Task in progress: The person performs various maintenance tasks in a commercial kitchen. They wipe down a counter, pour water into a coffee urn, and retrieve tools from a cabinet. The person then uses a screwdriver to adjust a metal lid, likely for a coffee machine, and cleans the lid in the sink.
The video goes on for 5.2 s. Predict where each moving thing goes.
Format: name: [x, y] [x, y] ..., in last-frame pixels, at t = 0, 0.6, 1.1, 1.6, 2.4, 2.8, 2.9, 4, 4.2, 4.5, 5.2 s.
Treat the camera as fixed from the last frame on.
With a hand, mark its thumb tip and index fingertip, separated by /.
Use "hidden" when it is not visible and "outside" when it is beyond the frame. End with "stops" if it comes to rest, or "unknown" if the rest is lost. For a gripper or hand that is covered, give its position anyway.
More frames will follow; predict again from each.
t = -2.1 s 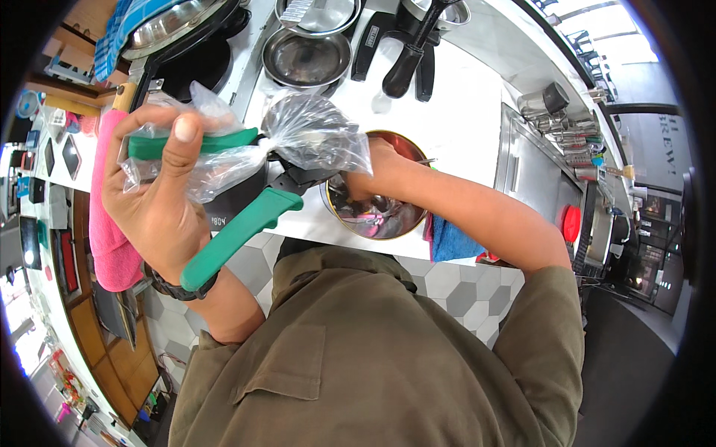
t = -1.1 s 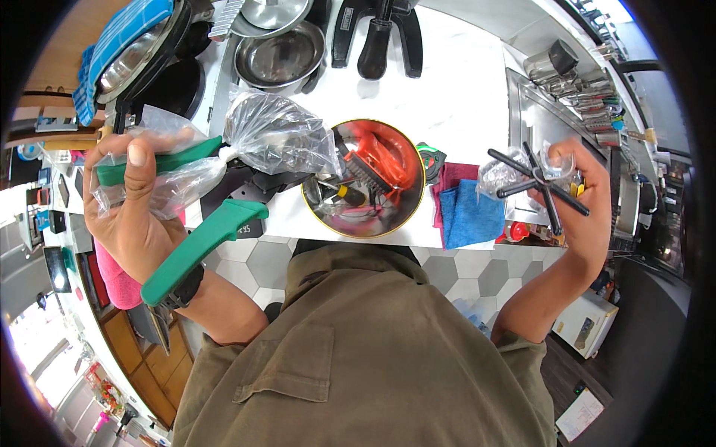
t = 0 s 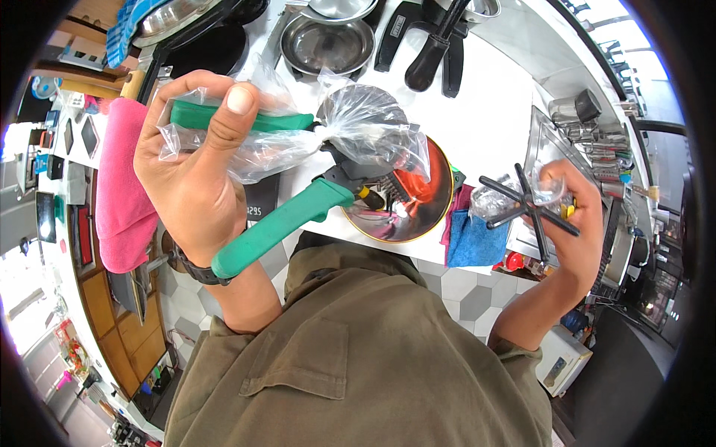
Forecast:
green-handled can opener with knotted clear plastic bag: [313, 154] [297, 165] [291, 165] [278, 153] [295, 159] [279, 168] [274, 167] [266, 179] [266, 179] [262, 168] [287, 156]
black six-armed star piece: [528, 207] [520, 191] [538, 159] [442, 172] hidden hidden hidden hidden hidden hidden hidden
small clear bag of metal parts: [498, 201] [489, 192] [494, 192] [451, 214] [386, 211] [390, 210] [387, 209] [375, 209] [375, 209] [375, 209] [438, 129]
yellow-handled screwdriver: [569, 209] [563, 195] [531, 188] [497, 182] [439, 181] [416, 181] [413, 169] [471, 166] [474, 167] [482, 169] [513, 175]
left hand: [250, 90]/[229, 81] [228, 96]/[209, 87] [212, 105]/[195, 91] [183, 110]/[183, 101] [192, 98]/[178, 94] [191, 117]/[171, 113] [188, 113]/[169, 110] [191, 123]/[180, 117] [195, 123]/[179, 112] [185, 120]/[170, 116] [191, 103]/[176, 98]
right hand: [532, 217]/[546, 187] [525, 203]/[539, 175] [525, 163]/[526, 160] [456, 203]/[462, 187] [362, 178]/[378, 144] [405, 207]/[387, 126] [406, 193]/[397, 148] [406, 174]/[402, 165] [404, 174]/[397, 162] [384, 175]/[386, 164] [493, 131]/[474, 154]

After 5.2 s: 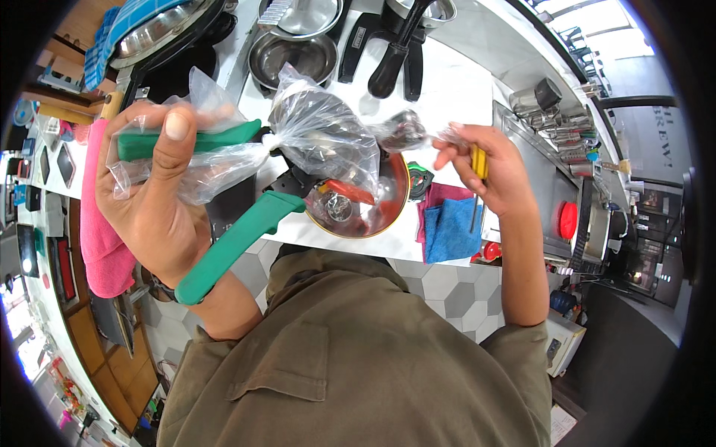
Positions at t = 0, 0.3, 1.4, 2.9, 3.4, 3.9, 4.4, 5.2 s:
green-handled can opener with knotted clear plastic bag: [268, 162] [273, 154] [260, 151] [243, 165] [234, 175] [239, 176] [291, 155] [264, 173]
black six-armed star piece: hidden hidden hidden [427, 150] [435, 166] stops
small clear bag of metal parts: [403, 131] [425, 156] [405, 145] [405, 145] [405, 145] [405, 166] [410, 138] [397, 135]
yellow-handled screwdriver: [479, 165] [479, 177] [416, 175] [458, 155] [413, 174] [486, 149] [456, 131] [448, 147]
orange-red plastic tool: [352, 192] [352, 192] [352, 192] [352, 192] [391, 169] [439, 141] [441, 143] [422, 144]
left hand: [180, 115]/[164, 112] [179, 109]/[164, 107] [171, 108]/[155, 107] [165, 122]/[147, 123] [145, 147]/[133, 145] [151, 143]/[137, 144] [226, 107]/[201, 97] [204, 122]/[184, 115]
right hand: [456, 127]/[440, 150] [474, 148]/[461, 168] [348, 199]/[345, 193] [436, 153]/[450, 134] [347, 197]/[344, 190] [454, 153]/[451, 148] [443, 132]/[452, 135] [460, 141]/[466, 130]

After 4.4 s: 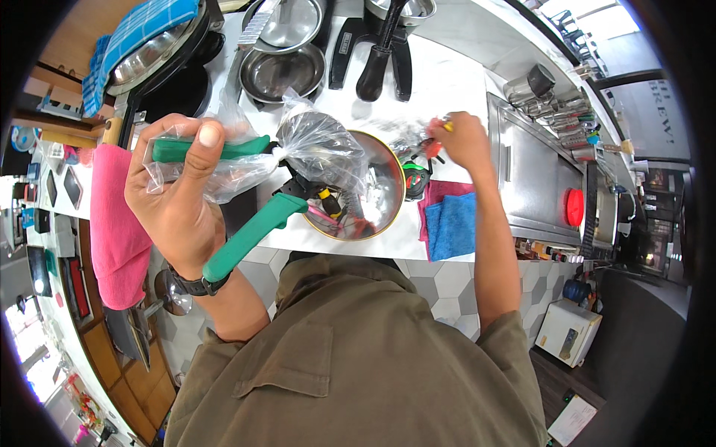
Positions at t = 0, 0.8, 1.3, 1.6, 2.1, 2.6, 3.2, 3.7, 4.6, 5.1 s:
green-handled can opener with knotted clear plastic bag: [276, 168] [258, 184] [252, 192] [240, 195] [243, 200] [243, 202] [224, 224] [241, 218] [371, 199] [371, 199]
yellow-handled screwdriver: [449, 126] [443, 143] stops
orange-red plastic tool: [434, 140] [415, 143] [415, 143] [415, 143] [415, 143] [415, 143] [415, 143] [415, 143] [415, 143] [410, 128]
tiny metal screw: hidden hidden hidden hidden hidden hidden hidden [397, 203] [402, 211] [338, 217]
left hand: [212, 130]/[190, 122] [194, 145]/[177, 140] [182, 158]/[165, 152] [173, 169]/[158, 165] [176, 176]/[163, 172] [170, 180]/[161, 176] [156, 217]/[144, 215] [162, 198]/[147, 191] [392, 225]/[398, 202] [337, 224]/[325, 218]
right hand: [435, 128]/[445, 131] [453, 135]/[458, 124] [361, 202]/[356, 197] [346, 193]/[342, 191] [348, 188]/[348, 186] [347, 192]/[350, 194] [352, 200]/[353, 199] [405, 207]/[405, 207] [418, 218]/[398, 223] [382, 148]/[395, 118]

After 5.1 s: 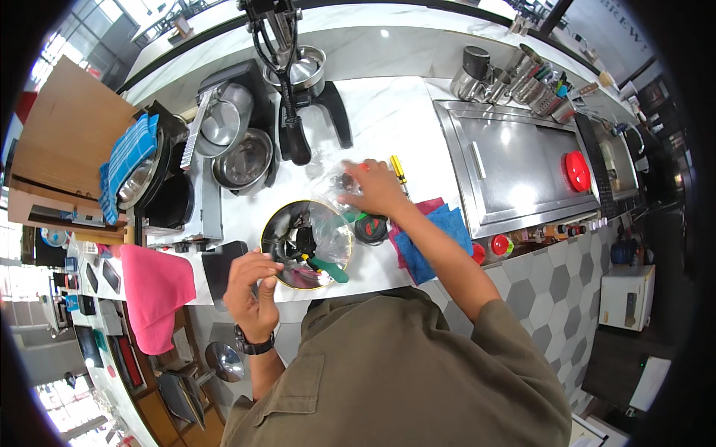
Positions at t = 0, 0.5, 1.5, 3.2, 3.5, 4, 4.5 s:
green-handled can opener with knotted clear plastic bag: [319, 248] [319, 248] [319, 248] [278, 389] [263, 384] [245, 258] hidden
round gold-rimmed tin: [307, 244] [307, 244] [307, 244] [268, 386] [257, 384] [245, 264] [251, 248]
black six-armed star piece: [384, 199] [384, 199] [384, 199] [256, 402] [248, 394] hidden hidden
small clear bag of metal parts: [347, 184] [347, 184] [346, 155] hidden hidden hidden hidden
orange-red plastic tool: [365, 169] [385, 155] [297, 229] hidden hidden hidden hidden
left hand: [276, 273]/[273, 271] [257, 270]/[258, 267] [268, 269]/[267, 264] [237, 427]/[237, 423] [210, 422]/[214, 418] [205, 427]/[210, 425] [187, 405]/[192, 404]
right hand: [345, 196]/[349, 165] [389, 140]/[376, 135] [352, 169]/[353, 147] [244, 378]/[244, 371] [247, 379]/[251, 381] [247, 271]/[246, 273] [253, 243]/[249, 247]

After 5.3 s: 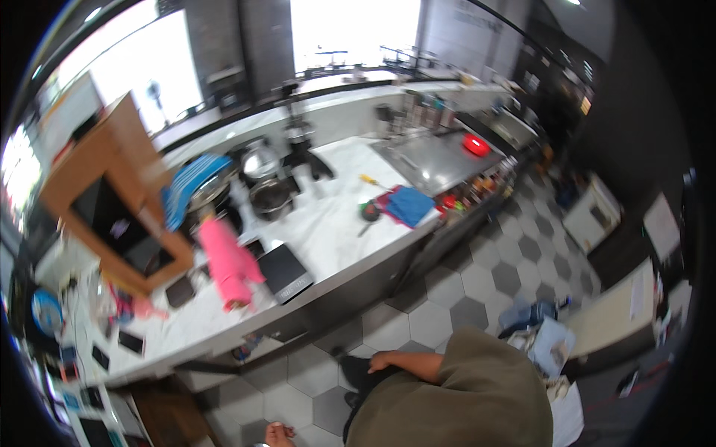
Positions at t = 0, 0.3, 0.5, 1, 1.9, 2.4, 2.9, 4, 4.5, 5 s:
round dark metal grinder burr: hidden hidden hidden hidden [661, 324] [638, 239] [561, 232] [561, 232] [515, 218] [544, 183]
left hand: [278, 424]/[282, 425] [352, 337]/[352, 348] [418, 270]/[417, 272] [514, 203]/[509, 204] [573, 200]/[571, 201] [609, 226]/[609, 228] [525, 163]/[525, 167] [518, 200]/[517, 201] [517, 222]/[518, 221] [540, 183]/[542, 183]
right hand: [367, 374]/[372, 368] [419, 354]/[426, 355] [443, 332]/[444, 338] [538, 272]/[534, 278] [661, 326]/[662, 325] [659, 245]/[662, 248] [661, 226]/[658, 233] [553, 198]/[551, 199] stops

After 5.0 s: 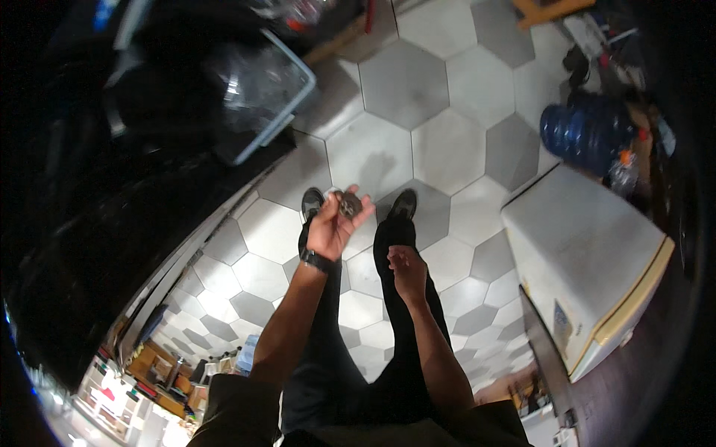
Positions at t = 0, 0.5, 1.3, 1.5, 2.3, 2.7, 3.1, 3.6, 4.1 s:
round dark metal grinder burr: [350, 205] hidden outside outside [100, 389] stops
tiny metal screw: hidden hidden hidden hidden hidden [105, 384] [96, 388] [90, 396] [85, 400]

